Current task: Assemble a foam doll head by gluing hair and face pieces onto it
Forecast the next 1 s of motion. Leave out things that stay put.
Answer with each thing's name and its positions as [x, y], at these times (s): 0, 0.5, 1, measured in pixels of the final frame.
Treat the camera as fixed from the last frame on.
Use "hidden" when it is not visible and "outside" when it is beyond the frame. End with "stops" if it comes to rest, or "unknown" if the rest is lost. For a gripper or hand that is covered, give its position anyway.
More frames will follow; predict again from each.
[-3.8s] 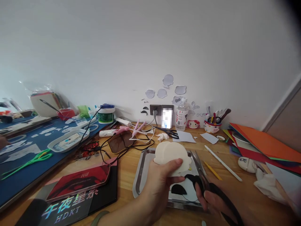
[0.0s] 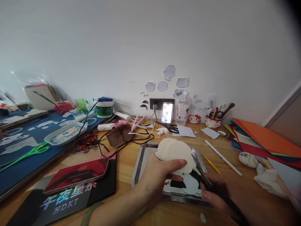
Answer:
black-handled scissors: hidden [207, 182] [222, 168]

